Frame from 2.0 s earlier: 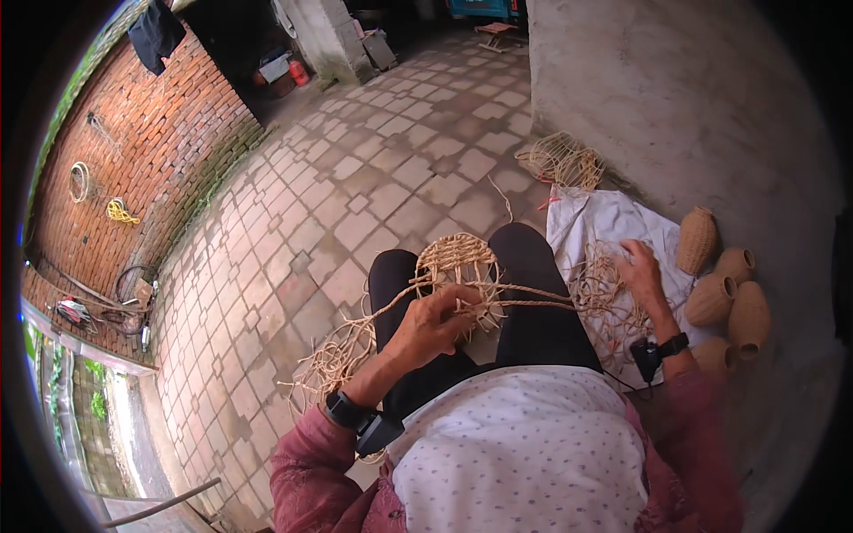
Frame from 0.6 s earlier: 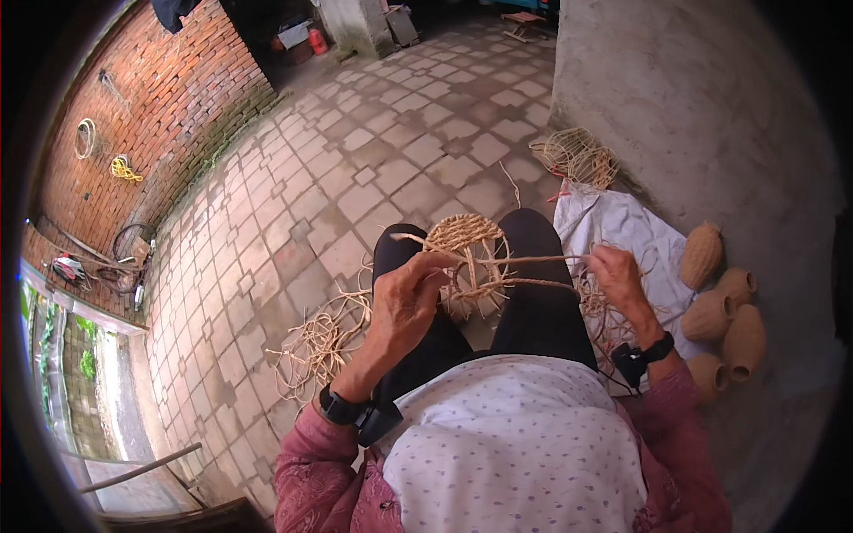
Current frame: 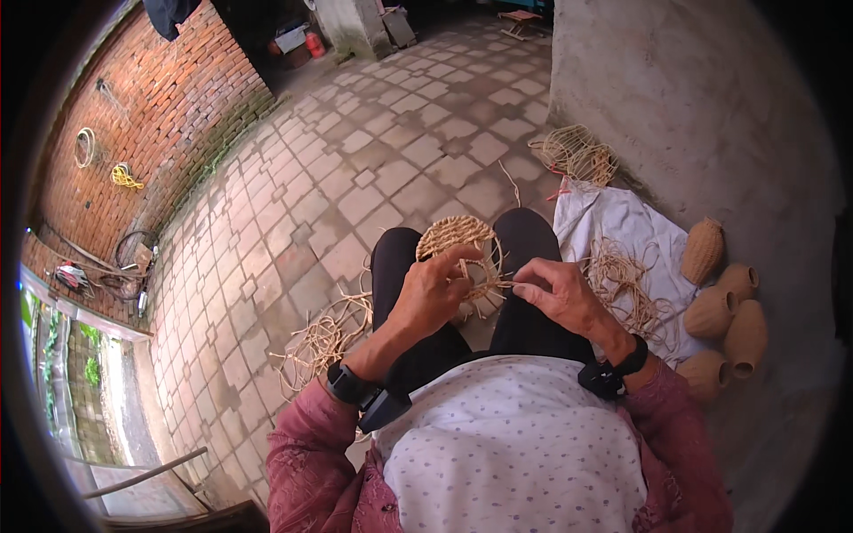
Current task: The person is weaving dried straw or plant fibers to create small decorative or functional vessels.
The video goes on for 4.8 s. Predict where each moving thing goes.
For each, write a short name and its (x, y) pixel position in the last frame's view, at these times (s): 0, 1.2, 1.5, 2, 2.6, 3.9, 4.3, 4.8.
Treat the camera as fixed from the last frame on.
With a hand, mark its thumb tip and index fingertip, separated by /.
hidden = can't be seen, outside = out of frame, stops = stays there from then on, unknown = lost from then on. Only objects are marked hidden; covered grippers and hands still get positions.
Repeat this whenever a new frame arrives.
long twisted straw cord: (504, 282) (498, 287) (495, 292) (498, 291) (500, 302) (497, 263) (608, 194) (519, 214)
left hand: (463, 283)/(474, 256) (441, 283)/(442, 269) (472, 315)/(471, 294) (469, 304)/(470, 283) (481, 289)/(488, 271) (495, 266)/(498, 246) (489, 233)/(494, 219) (453, 214)/(462, 207)
right hand: (518, 290)/(522, 284) (510, 295)/(520, 297) (509, 296)/(518, 297) (511, 295)/(519, 296) (505, 306)/(510, 302) (496, 262)/(496, 253) (748, 160)/(755, 174) (523, 264)/(513, 247)

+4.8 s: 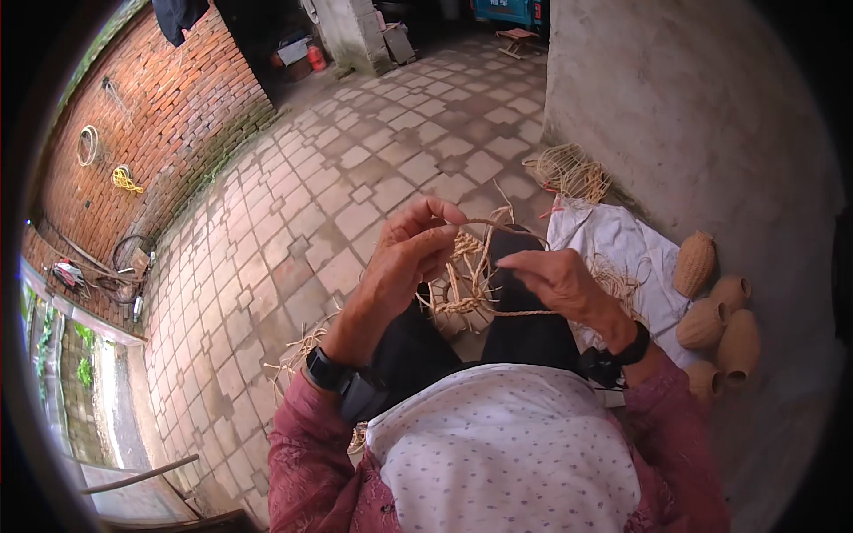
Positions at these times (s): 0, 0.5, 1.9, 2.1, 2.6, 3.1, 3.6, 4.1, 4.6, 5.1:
long twisted straw cord: (513, 229) (545, 215) (504, 303) (496, 306) (492, 306) (480, 305) (486, 294) (456, 250) (433, 264) (440, 307)
left hand: (451, 228)/(459, 221) (452, 227)/(458, 221) (577, 263)/(593, 254) (491, 243)/(499, 220) (479, 301)/(489, 282) (459, 300)/(498, 266) (458, 290)/(469, 249) (450, 249)/(457, 235) (410, 267)/(405, 251) (432, 321)/(433, 307)
right hand: (516, 278)/(507, 261) (694, 232)/(696, 234) (515, 315)/(508, 304) (509, 308)/(511, 309) (497, 316)/(502, 318) (484, 313)/(493, 312) (498, 300)/(504, 296) (464, 257)/(451, 249) (471, 280)/(468, 272) (454, 299)/(455, 296)

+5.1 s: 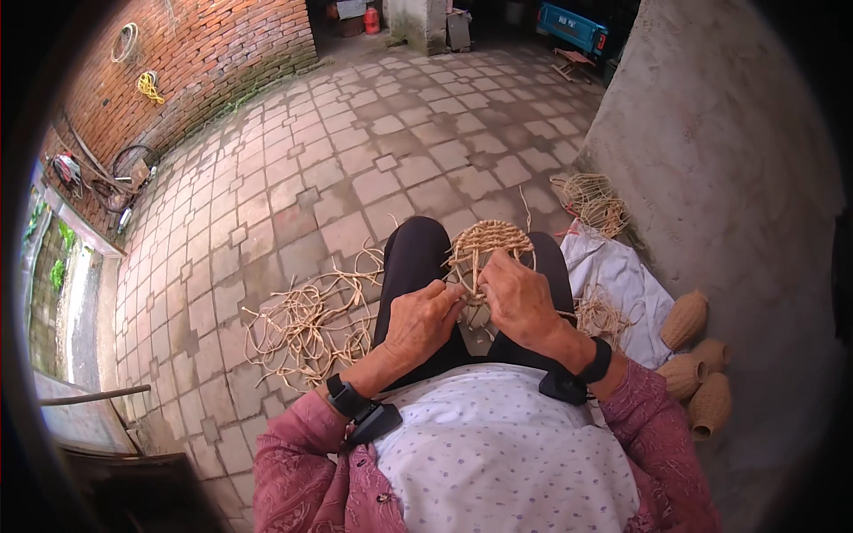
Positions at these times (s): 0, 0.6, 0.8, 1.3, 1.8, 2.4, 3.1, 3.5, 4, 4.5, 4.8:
long twisted straw cord: (471, 293) (435, 286) (426, 289) (414, 285) (402, 283) (391, 287) (406, 283) (392, 309) (447, 292) (410, 306) (451, 303)
left hand: (457, 305)/(462, 291) (421, 292)/(412, 290) (404, 294)/(399, 286) (379, 297)/(370, 292) (348, 282)/(340, 288) (302, 283)/(296, 291) (360, 284)/(355, 285) (199, 345)/(195, 352) (438, 300)/(436, 294) (348, 290)/(349, 269) (450, 315)/(453, 298)
right hand: (488, 289)/(490, 285) (544, 270)/(548, 254) (555, 298)/(561, 283) (538, 322)/(544, 312) (539, 321)/(544, 313) (536, 327)/(545, 315) (540, 322)/(545, 313) (550, 325)/(554, 314) (561, 283)/(556, 273) (530, 277)/(514, 260) (510, 284)/(488, 266)

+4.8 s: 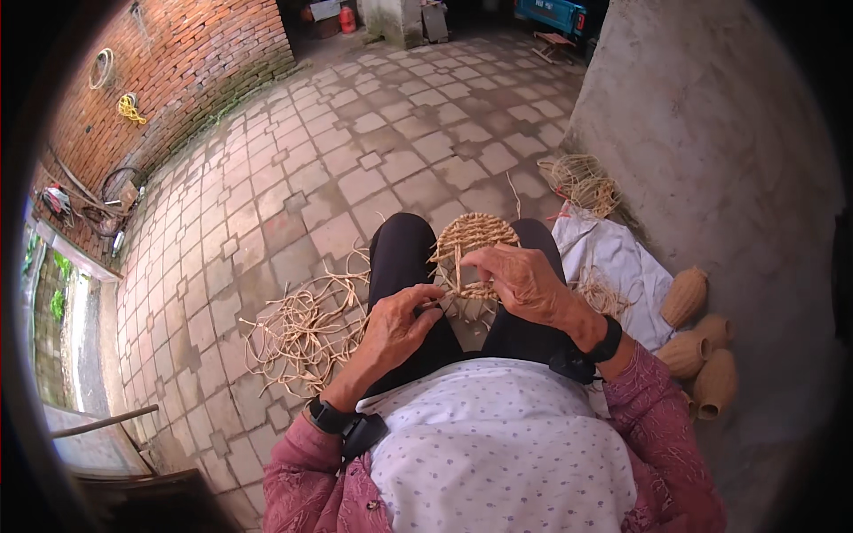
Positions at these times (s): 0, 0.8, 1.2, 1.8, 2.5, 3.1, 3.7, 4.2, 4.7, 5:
long twisted straw cord: (437, 300) (437, 302) (395, 254) (487, 267) (439, 244) (415, 276) (415, 271) (415, 273) (527, 268) (527, 266)
left hand: (437, 312)/(439, 295) (427, 314)/(424, 310) (444, 298)/(441, 294) (455, 288)/(455, 283) (456, 291)/(464, 283) (456, 295)/(469, 287) (454, 294)/(463, 288) (454, 291)/(461, 288) (454, 293)/(462, 286) (496, 284)/(501, 281)
right hand: (496, 276)/(470, 260) (473, 308)/(475, 293) (470, 303)/(470, 288) (516, 263)/(519, 279) (512, 242)/(514, 248) (474, 269)/(475, 263) (534, 254)/(530, 245) (479, 257)/(479, 221) (554, 277)/(546, 267) (552, 274)/(546, 275)

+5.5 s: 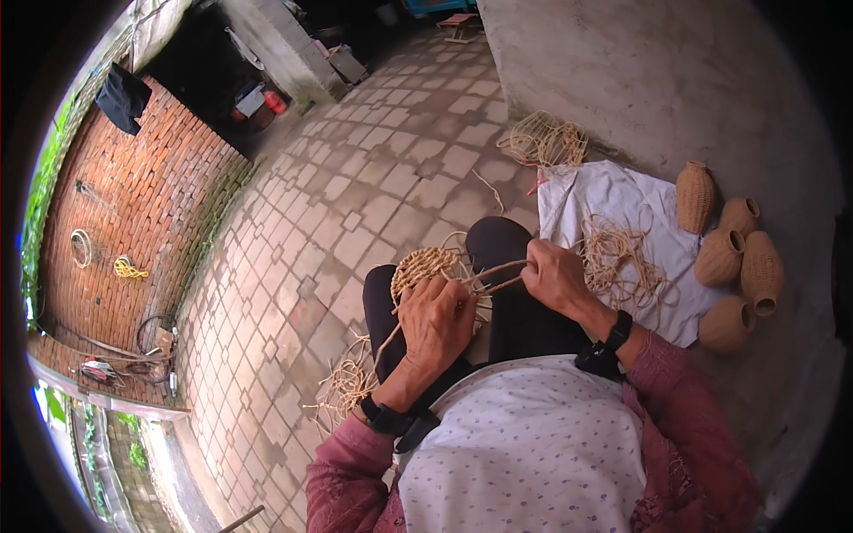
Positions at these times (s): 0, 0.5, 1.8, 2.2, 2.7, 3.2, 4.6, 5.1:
long twisted straw cord: (501, 268) (506, 255) (512, 266) (520, 279) (484, 295) (467, 292) (411, 301) (413, 295)
left hand: (471, 299)/(462, 301) (461, 294)/(453, 291) (464, 294)/(455, 275) (463, 294)/(452, 270) (462, 294)/(452, 261) (450, 296)/(467, 256) (408, 302)/(407, 294) (409, 312)/(403, 314)
right hand: (531, 266)/(538, 260) (528, 255)/(524, 228) (561, 244)/(565, 225) (565, 232)/(573, 230) (492, 305)/(492, 297) (474, 298)/(477, 293) (479, 284)/(462, 269) (454, 291)/(429, 289)

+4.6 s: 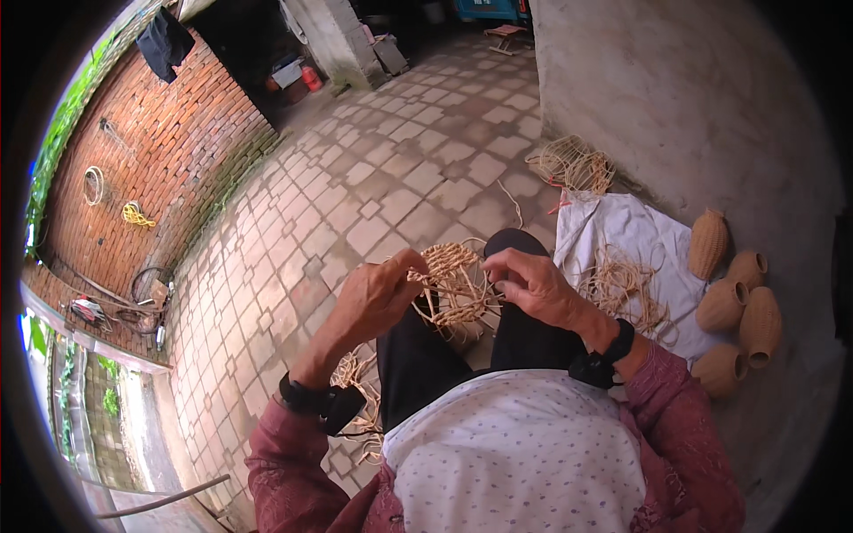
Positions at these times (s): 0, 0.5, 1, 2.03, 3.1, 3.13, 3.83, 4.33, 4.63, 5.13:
long twisted straw cord: (429, 296) (430, 291) (429, 291) (422, 300) (439, 315) (439, 315) (427, 311) (425, 330) (520, 305) (442, 311)
left hand: (428, 296)/(427, 289) (423, 307)/(416, 308) (421, 316)/(415, 320) (410, 309)/(407, 305) (433, 313)/(413, 285) (433, 311)/(414, 285) (419, 307)/(424, 280) (437, 334)/(436, 315) (411, 313)/(411, 296) (423, 341)/(420, 335)
right hand: (497, 291)/(484, 274) (472, 293)/(447, 288) (495, 299)/(485, 293) (475, 327)/(450, 310) (459, 331)/(453, 315) (459, 331)/(452, 315) (431, 315)/(444, 307) (431, 343)/(433, 337) (517, 245)/(520, 247) (513, 318)/(517, 308)

